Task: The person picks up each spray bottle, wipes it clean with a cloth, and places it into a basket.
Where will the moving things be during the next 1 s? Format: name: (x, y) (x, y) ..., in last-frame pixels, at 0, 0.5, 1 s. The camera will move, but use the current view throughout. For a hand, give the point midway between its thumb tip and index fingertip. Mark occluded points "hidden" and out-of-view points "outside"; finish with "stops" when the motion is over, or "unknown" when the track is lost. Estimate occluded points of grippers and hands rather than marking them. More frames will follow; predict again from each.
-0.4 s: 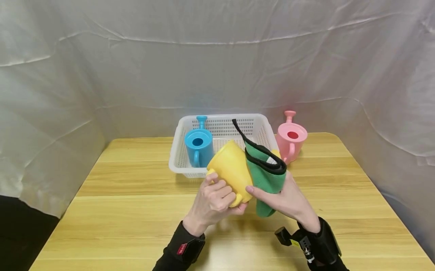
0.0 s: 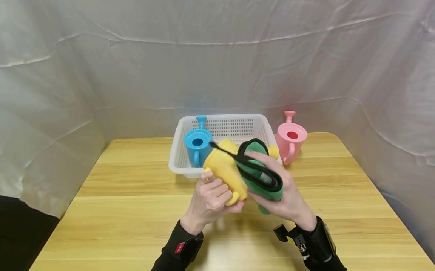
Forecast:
green cloth with black trim: (260, 172) (258, 181) hidden
right hand: (248, 175) (251, 194) unknown

